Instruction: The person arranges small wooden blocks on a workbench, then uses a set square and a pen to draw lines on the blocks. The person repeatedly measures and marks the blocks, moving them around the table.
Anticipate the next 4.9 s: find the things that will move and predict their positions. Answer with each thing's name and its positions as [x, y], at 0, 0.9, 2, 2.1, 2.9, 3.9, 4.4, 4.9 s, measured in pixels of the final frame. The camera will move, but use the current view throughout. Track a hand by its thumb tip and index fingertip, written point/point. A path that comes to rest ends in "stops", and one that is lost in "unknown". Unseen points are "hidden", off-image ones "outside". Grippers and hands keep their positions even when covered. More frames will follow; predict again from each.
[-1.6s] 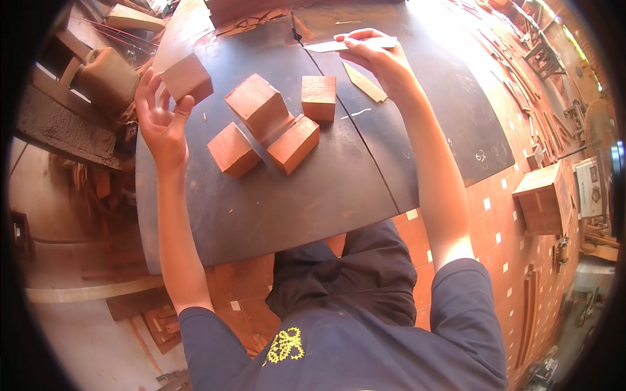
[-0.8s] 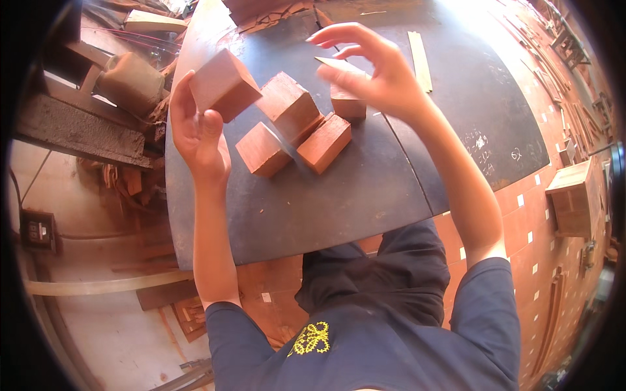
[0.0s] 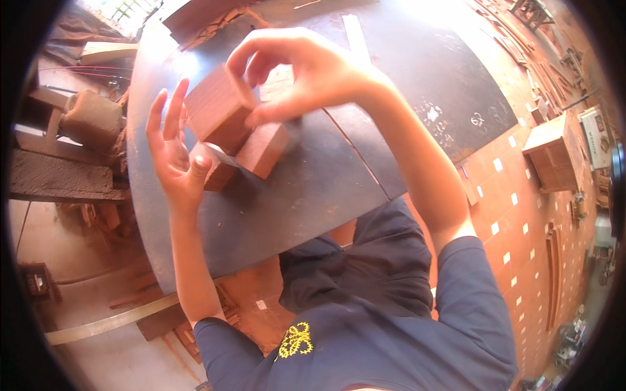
reddish wooden block: [221, 109] [376, 30] [354, 52] [355, 52] [349, 47] [364, 55] [365, 41] [372, 63]
left hand: [213, 155]/[168, 91] [210, 134]/[187, 99] [209, 135]/[174, 98] [210, 135]/[175, 98] [212, 132]/[180, 96] stops
right hand: [255, 126]/[237, 77] [387, 48]/[383, 14] [375, 62]/[355, 33] [376, 62]/[356, 33] [362, 45]/[359, 36] [382, 62]/[370, 46] [375, 25]/[369, 16] [371, 8]/[358, 15]

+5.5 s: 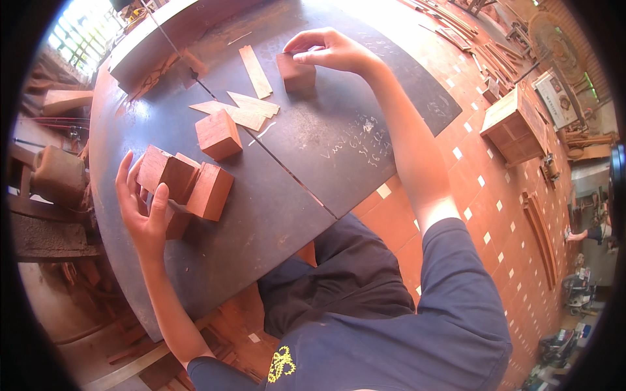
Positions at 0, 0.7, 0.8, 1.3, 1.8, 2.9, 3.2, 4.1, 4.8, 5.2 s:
reddish wooden block: [296, 72] [296, 95] [295, 97] [291, 115] [296, 109] [318, 83] [297, 103] [290, 97] [301, 109] [311, 83]
reddish wooden block: [177, 223] [177, 223] [177, 223] [177, 223] [177, 223] [177, 223] [177, 223] [262, 139] [271, 124] [279, 112]
right hand: [294, 64]/[283, 52] [312, 88]/[274, 77] [305, 85]/[273, 72] [303, 120]/[260, 98] [318, 105]/[279, 100] [322, 67]/[296, 58] [299, 87]/[276, 76] [303, 96]/[274, 74] [320, 117]/[288, 87] [321, 96]/[299, 66]

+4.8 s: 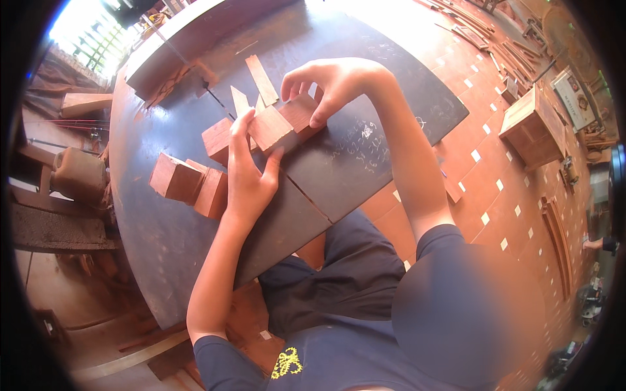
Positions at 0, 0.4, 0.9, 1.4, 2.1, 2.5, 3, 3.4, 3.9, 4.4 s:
reddish wooden block: [302, 115] [313, 89] [310, 102] [295, 114] [273, 151] [263, 143] [288, 158] [274, 157] [280, 164] [274, 152]
reddish wooden block: [272, 131] [278, 120] [162, 241] stops
left hand: [276, 149]/[250, 110] [277, 142]/[258, 93] [169, 255]/[129, 253] [164, 249]/[128, 241] [282, 174]/[243, 129] [247, 147]/[218, 115] [249, 163]/[277, 141] [243, 167]/[254, 139] [257, 168]/[255, 144] [242, 156]/[254, 138]
right hand: [318, 123]/[289, 95] [320, 102]/[301, 74] [303, 89]/[301, 82] [292, 97]/[306, 102] [281, 135]/[289, 138] [281, 74]/[285, 71] [281, 83]/[285, 72] [279, 82]/[283, 73] [281, 84]/[284, 76] [301, 146]/[265, 126]

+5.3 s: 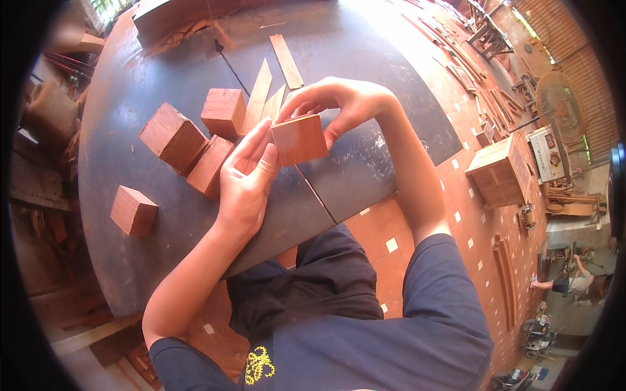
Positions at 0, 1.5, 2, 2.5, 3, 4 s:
reddish wooden block: [298, 140] [296, 143] [296, 157] [299, 154] [311, 149] [297, 147]
left hand: [274, 145]/[269, 121] [261, 144]/[276, 127] [275, 154]/[283, 136] [279, 156]/[276, 132] [273, 148]/[302, 142] [262, 138]/[293, 129]
right hand: [331, 152]/[279, 122] [319, 154]/[276, 119] [328, 155]/[290, 130] [325, 149]/[290, 128] [324, 133]/[283, 117] [321, 104]/[291, 93]

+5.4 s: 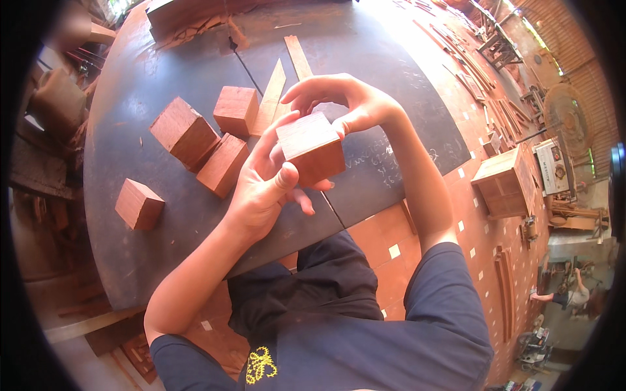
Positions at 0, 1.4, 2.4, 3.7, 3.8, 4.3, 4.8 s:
reddish wooden block: [311, 148] [307, 143] [313, 133] [299, 120] [299, 120] [287, 119] [317, 82]
left hand: [291, 163]/[296, 113] [270, 138]/[304, 128] [286, 148]/[315, 145] [239, 126]/[298, 129] [239, 127]/[298, 129] [250, 127]/[293, 127] [316, 183]/[332, 157]
right hand: [339, 144]/[285, 101] [336, 138]/[285, 110] [332, 129]/[293, 109] [308, 125]/[288, 94] [310, 123]/[287, 94] [305, 123]/[287, 97] [329, 83]/[321, 52]

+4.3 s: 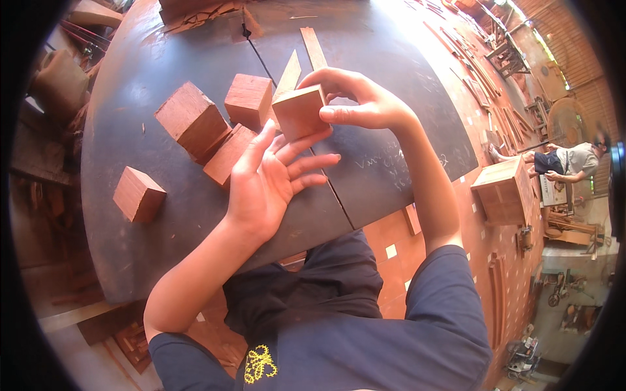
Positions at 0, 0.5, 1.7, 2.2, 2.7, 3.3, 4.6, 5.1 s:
reddish wooden block: [301, 113] [333, 77] [330, 55] [337, 53] [337, 57] [336, 58] hidden hidden
left hand: [264, 119]/[307, 122] [333, 183]/[348, 157] [246, 103]/[241, 70] [238, 96]/[240, 69] [238, 105]/[244, 69] [243, 106]/[248, 72] [226, 77]/[226, 50] [234, 77]/[225, 52]
right hand: [321, 118]/[303, 90] [346, 79]/[340, 46] [327, 63]/[329, 41] [337, 61]/[348, 45] [339, 66]/[350, 48] [337, 69]/[348, 50] [293, 51]/[303, 29] [280, 42]/[290, 26]

